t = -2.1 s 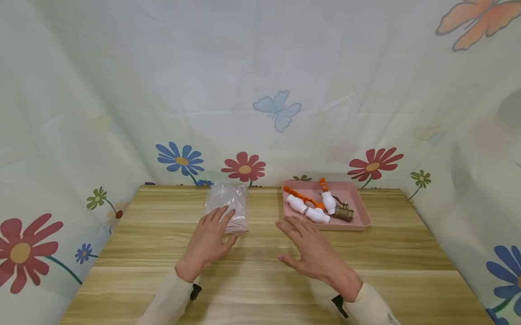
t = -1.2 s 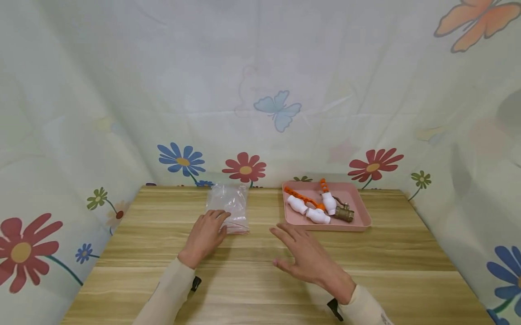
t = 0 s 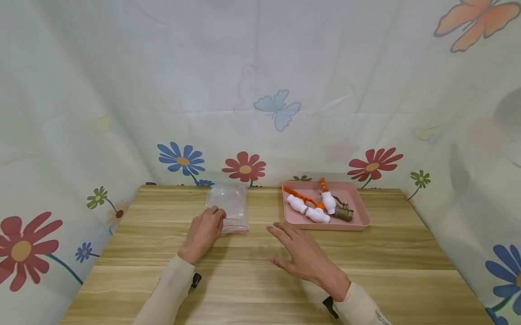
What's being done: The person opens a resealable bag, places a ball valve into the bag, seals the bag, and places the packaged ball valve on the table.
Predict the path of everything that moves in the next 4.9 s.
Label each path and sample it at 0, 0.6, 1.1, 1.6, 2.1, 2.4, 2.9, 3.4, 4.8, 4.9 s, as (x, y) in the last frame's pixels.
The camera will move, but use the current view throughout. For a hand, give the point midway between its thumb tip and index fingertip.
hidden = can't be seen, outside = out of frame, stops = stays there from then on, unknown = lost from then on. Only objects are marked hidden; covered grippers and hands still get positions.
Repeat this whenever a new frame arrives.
clear resealable plastic bag: (227, 202) (227, 200) (234, 199) (251, 209) (263, 207) (268, 206) (275, 206) (276, 204) (271, 209) (272, 209)
left hand: (229, 218) (232, 213) (236, 213) (246, 214) (258, 214) (262, 216) (268, 217) (272, 219) (252, 218) (253, 218)
right hand: (273, 240) (272, 232) (271, 227) (273, 222) (274, 217) (275, 215) (277, 216) (281, 217) (300, 219) (300, 218)

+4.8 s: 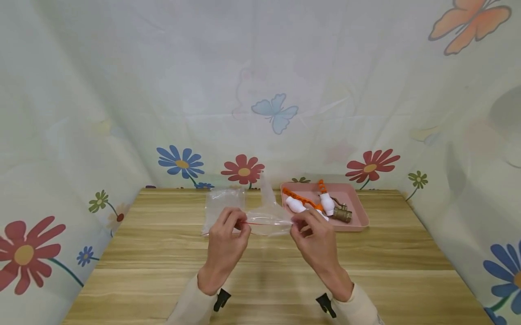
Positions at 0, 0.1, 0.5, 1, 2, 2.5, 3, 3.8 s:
clear resealable plastic bag: (269, 211) (269, 211) (271, 216) (271, 225) (260, 243) (257, 245) (252, 244) (250, 242)
right hand: (297, 220) (297, 220) (294, 220) (292, 222) (285, 226) (303, 206) (311, 195) (310, 190)

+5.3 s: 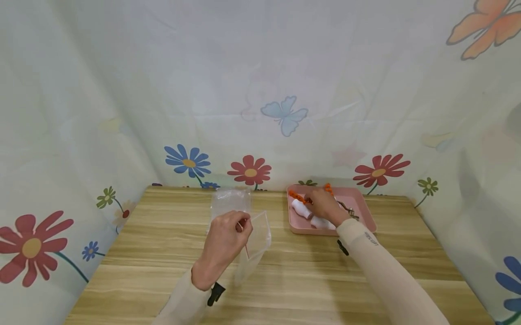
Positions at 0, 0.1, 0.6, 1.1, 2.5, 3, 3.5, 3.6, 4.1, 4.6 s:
clear resealable plastic bag: (253, 246) (253, 246) (253, 245) (254, 246) (259, 245) (259, 245) (259, 243) (259, 243) (261, 240) (264, 237)
white ball valve with orange handle: (322, 220) (322, 221) (323, 221) (326, 220) (327, 216) (322, 209) (319, 204) (319, 204) (314, 204) (305, 204)
right hand: (300, 195) (301, 195) (304, 196) (318, 204) (330, 201) (326, 197) (327, 192) (327, 193) (324, 195) (319, 198)

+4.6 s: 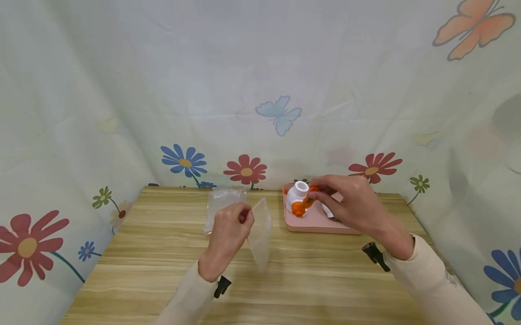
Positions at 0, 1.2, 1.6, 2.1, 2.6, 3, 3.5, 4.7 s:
clear resealable plastic bag: (260, 234) (267, 229) (269, 231) (271, 231) (273, 232) (274, 233) (271, 236) (261, 234)
white ball valve with orange handle: (297, 199) (275, 208) (272, 213) (273, 220) (273, 224) (272, 228) (270, 236) (255, 242)
left hand: (256, 211) (262, 211) (262, 212) (264, 213) (269, 214) (270, 215) (269, 215) (257, 209)
right hand: (312, 194) (289, 204) (283, 212) (280, 219) (277, 219) (279, 225) (280, 228) (285, 223)

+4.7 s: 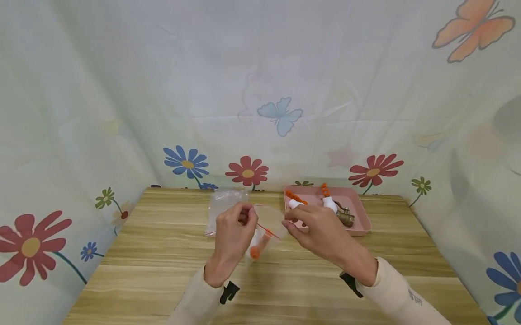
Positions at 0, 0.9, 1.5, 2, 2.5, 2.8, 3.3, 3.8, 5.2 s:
clear resealable plastic bag: (263, 235) (265, 230) (266, 229) (267, 229) (271, 236) (274, 235) (276, 230) (277, 233) (273, 241)
white ball valve with orange handle: (256, 243) (259, 237) (260, 238) (261, 239) (276, 251) (284, 250) (286, 245) (284, 250) (281, 258)
left hand: (259, 210) (258, 205) (259, 204) (259, 204) (257, 207) (254, 206) (267, 208) (282, 206) (287, 219)
right hand: (287, 223) (287, 230) (281, 228) (282, 224) (287, 214) (291, 211) (293, 208) (291, 211) (289, 218)

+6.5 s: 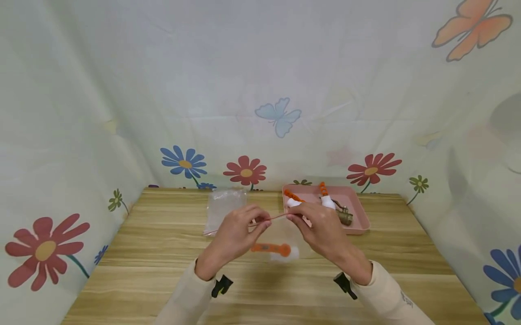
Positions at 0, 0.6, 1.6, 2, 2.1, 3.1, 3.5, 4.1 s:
left hand: (275, 223) (273, 224) (266, 226) (264, 225) (263, 225) (257, 226) stops

